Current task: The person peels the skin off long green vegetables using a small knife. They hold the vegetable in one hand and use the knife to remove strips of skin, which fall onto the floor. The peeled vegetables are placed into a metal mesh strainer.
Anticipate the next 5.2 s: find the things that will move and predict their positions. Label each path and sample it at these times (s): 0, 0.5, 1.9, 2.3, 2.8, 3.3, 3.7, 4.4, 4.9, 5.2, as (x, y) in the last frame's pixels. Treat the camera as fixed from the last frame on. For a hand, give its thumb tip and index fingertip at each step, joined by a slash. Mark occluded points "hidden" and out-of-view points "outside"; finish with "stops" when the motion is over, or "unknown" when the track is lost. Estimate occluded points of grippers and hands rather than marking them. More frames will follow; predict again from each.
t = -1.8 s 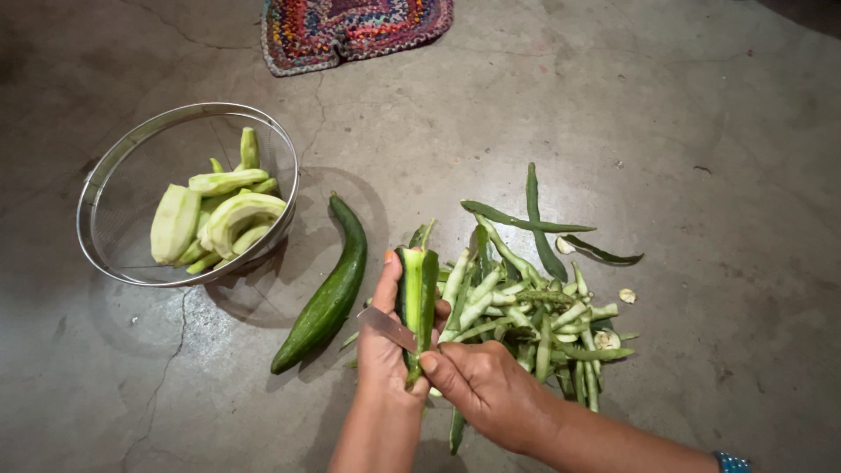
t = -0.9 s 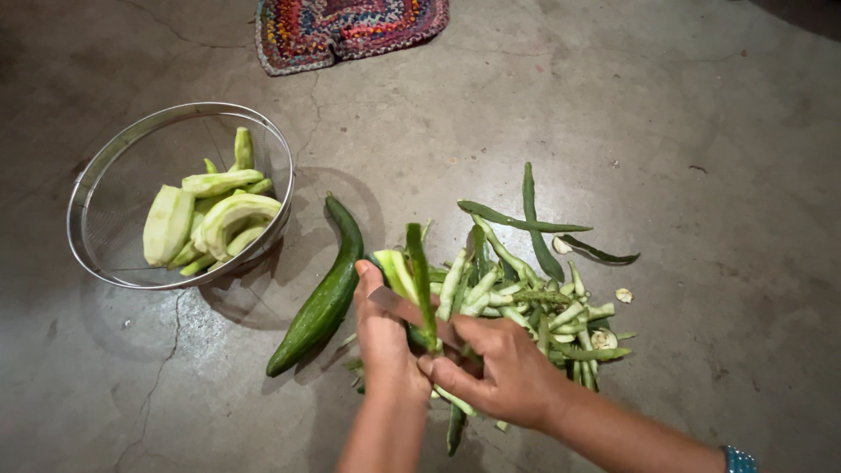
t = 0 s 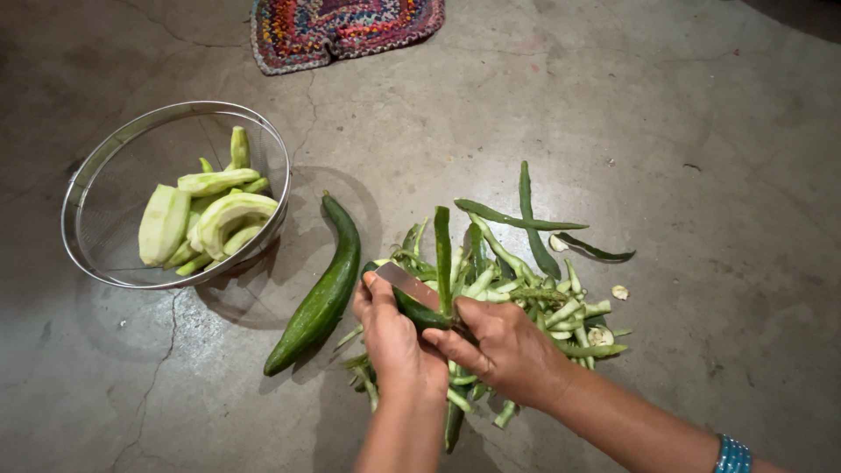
small knife: (423, 293) (431, 291) (441, 286) (457, 282) (454, 272) (460, 256) (452, 261) (444, 255) (436, 279) (437, 287)
partly peeled green gourd piece: (410, 300) (415, 293) (425, 310) (433, 310) (441, 304) (443, 300) (436, 301) (425, 318) (424, 301) (425, 287)
strip of green peel: (444, 260) (440, 257) (427, 268) (426, 269) (428, 278) (430, 264) (419, 265) (412, 262) (407, 286) (408, 299)
left hand: (372, 278)/(375, 271) (420, 285)/(402, 275) (450, 336)/(436, 303) (458, 339)/(454, 318) (464, 316)/(445, 292) (463, 305)/(451, 293) (455, 293)/(443, 286) (428, 277)/(441, 279) (419, 261)/(425, 261) (421, 256)/(419, 259)
right hand: (431, 339)/(444, 325) (449, 336)/(482, 324) (466, 315)/(489, 326) (468, 307)/(471, 311) (472, 295)/(481, 334) (473, 280)/(494, 299) (461, 284)/(491, 305) (459, 284)/(466, 309) (451, 311)/(479, 322) (458, 322)/(481, 329)

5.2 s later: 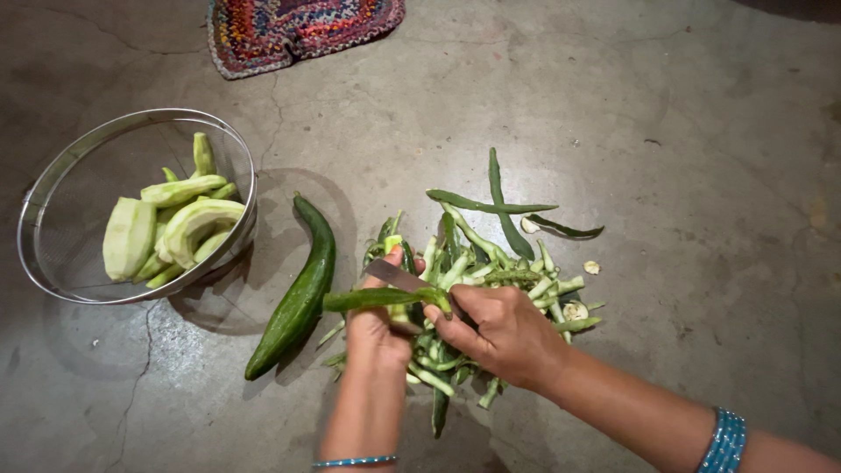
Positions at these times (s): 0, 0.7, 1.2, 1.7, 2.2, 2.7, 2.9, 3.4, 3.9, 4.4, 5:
small knife: (413, 284) (423, 310) (452, 270) (438, 258) (431, 271) (434, 265) (436, 262) (435, 268) (431, 272) (418, 287) (415, 273)
partly peeled green gourd piece: (402, 285) (347, 287) (364, 301) (400, 326) (400, 337) (406, 329) (408, 327) (408, 332) (412, 335) (415, 326) (417, 305)
strip of green peel: (384, 297) (394, 332) hidden hidden hidden hidden hidden hidden hidden hidden hidden
left hand: (396, 254)/(395, 257) (335, 260)/(345, 264) (354, 275)/(371, 266) (403, 285)/(421, 271) (408, 295)/(426, 284) (415, 280)/(431, 275) (418, 279)/(430, 274) (419, 284)/(428, 278) (414, 287)/(423, 280) (405, 285)/(425, 271) (403, 268)/(421, 264)
right hand: (434, 317)/(459, 323) (447, 326)/(455, 343) (462, 281)/(491, 285) (438, 293)/(460, 283) (442, 306)/(467, 299) (442, 303)/(474, 298) (444, 303)/(472, 294) (446, 298)/(458, 308) (444, 301)/(456, 311) (442, 308)/(456, 329) (443, 294)/(457, 337)

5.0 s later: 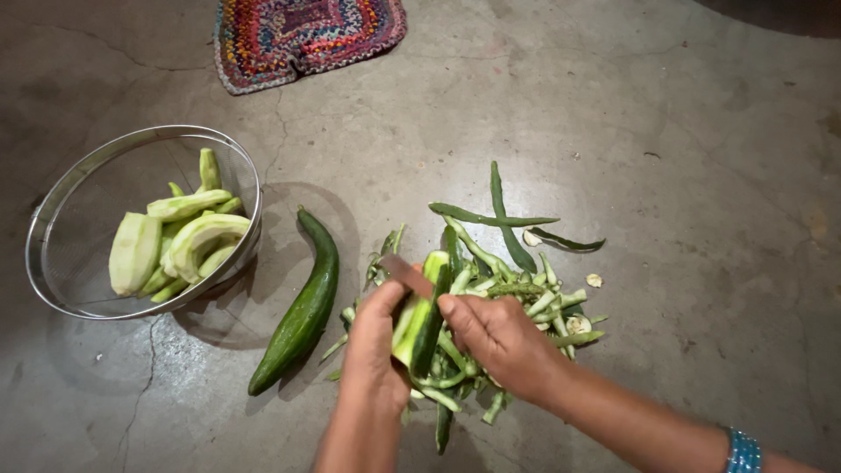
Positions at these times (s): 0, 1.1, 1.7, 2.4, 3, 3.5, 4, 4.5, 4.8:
small knife: (419, 284) (399, 319) (406, 293) (400, 325) (396, 326) (399, 337) stops
partly peeled green gourd piece: (422, 315) (411, 327) (409, 323) (410, 325) (405, 311) (404, 307) (404, 304) (403, 308) (391, 310)
strip of green peel: (435, 315) (422, 324) (427, 316) (424, 323) (419, 311) (422, 310) (438, 289) (418, 300) (420, 296)
left hand: (407, 278)/(425, 275) (400, 291)/(400, 263) (401, 291)/(407, 259) (410, 286)/(419, 258) (399, 275)/(402, 254) (395, 274)/(401, 252) (393, 275)/(397, 257) (389, 278)/(393, 255) (373, 283)/(377, 268)
right hand: (448, 304)/(462, 347) (428, 337)/(445, 361) (431, 330)/(449, 341) (427, 346)/(444, 375) (424, 359)/(441, 378) (419, 376)/(436, 384) (421, 365)/(443, 378) (425, 363)/(451, 378) (428, 361)/(450, 386)

